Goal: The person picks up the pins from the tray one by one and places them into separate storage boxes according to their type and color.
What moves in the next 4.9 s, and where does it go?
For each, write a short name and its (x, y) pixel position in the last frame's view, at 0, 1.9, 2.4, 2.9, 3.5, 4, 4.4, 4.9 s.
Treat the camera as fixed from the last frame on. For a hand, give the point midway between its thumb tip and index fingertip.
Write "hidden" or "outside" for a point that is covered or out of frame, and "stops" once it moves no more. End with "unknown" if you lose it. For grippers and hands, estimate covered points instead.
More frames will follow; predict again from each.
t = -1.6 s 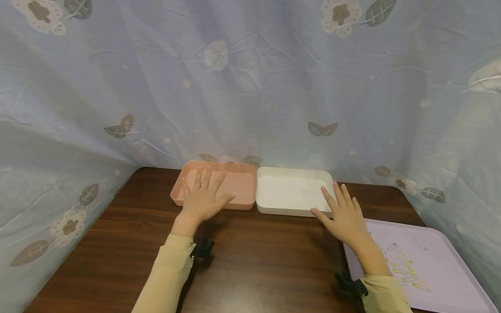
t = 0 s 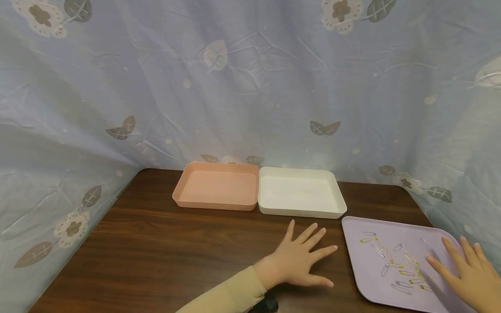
purple tray: (417, 265) (382, 267) (349, 264) (321, 262) (294, 256) (287, 255) (276, 254) (260, 252)
left hand: (334, 264) (323, 282) (291, 279) (262, 276) (238, 269) (230, 270) (218, 268) (202, 268)
right hand: (428, 252) (411, 302) (392, 282) (364, 283) (337, 277) (330, 275) (322, 275) (305, 273)

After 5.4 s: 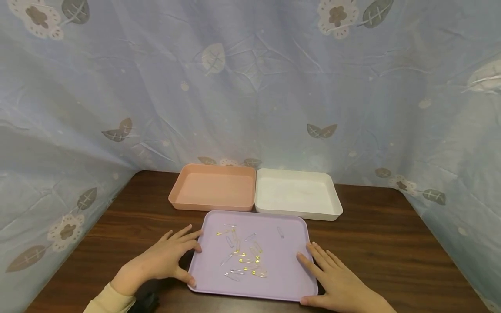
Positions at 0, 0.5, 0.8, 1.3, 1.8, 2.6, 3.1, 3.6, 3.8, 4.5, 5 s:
left hand: (197, 268) (199, 243) (198, 224) (194, 192) (193, 178) unknown
right hand: (299, 275) (295, 269) (289, 260) (282, 238) (273, 229) (260, 244) (260, 249) (262, 250) (263, 251) (265, 247) (264, 238)

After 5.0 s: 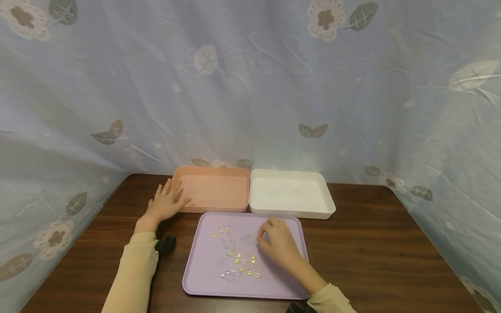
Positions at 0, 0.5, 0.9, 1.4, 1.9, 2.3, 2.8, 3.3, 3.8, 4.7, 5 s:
gold safety pin: (254, 243) (243, 225) (237, 212) (232, 197) (231, 187) (227, 181) (225, 181) (225, 187) stops
right hand: (259, 238) (245, 222) (239, 210) (234, 195) (232, 185) (230, 178) (227, 177) (229, 181) (234, 184) (248, 199) (251, 209)

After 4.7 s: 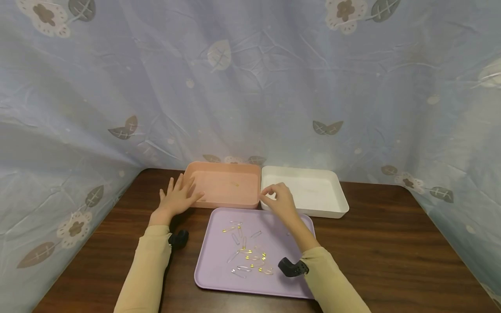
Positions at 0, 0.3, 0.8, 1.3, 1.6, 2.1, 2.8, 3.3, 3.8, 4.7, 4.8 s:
gold safety pin: (259, 252) (259, 252) (259, 252) (259, 252) (259, 252) (259, 252) (260, 251) (260, 250) (259, 249) (255, 231) (255, 226)
right hand: (260, 196) (262, 207) (266, 226) (261, 242) (259, 249) (261, 250) (264, 249) (264, 249) (262, 248) (256, 230) (255, 225)

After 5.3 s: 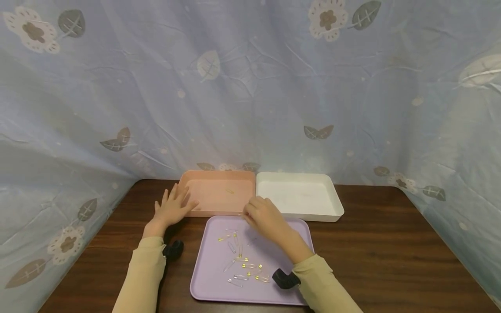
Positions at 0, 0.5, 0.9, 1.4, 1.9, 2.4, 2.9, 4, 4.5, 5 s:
gold safety pin: (244, 216) (240, 200) (232, 193) (225, 189) (224, 185) hidden hidden (234, 188) stops
right hand: (244, 214) (239, 198) (233, 192) (226, 188) (223, 183) (226, 184) (237, 187) (252, 218) (257, 235) (263, 251)

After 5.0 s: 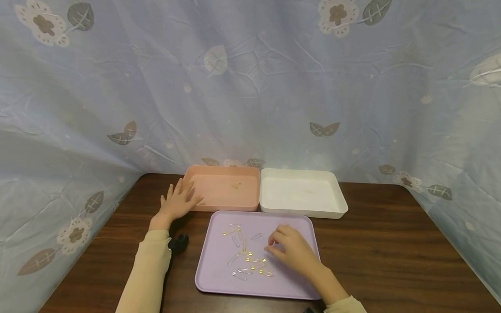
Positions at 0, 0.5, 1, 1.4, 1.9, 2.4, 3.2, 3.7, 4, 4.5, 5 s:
gold safety pin: (264, 263) (264, 263) (264, 263) (267, 262) (267, 261) (267, 261) (266, 260) (264, 257) (264, 250) (264, 241) (261, 229)
right hand: (268, 246) (270, 259) (272, 265) (273, 261) (273, 259) (274, 259) (275, 257) (273, 256) (272, 249) (271, 239) (267, 226)

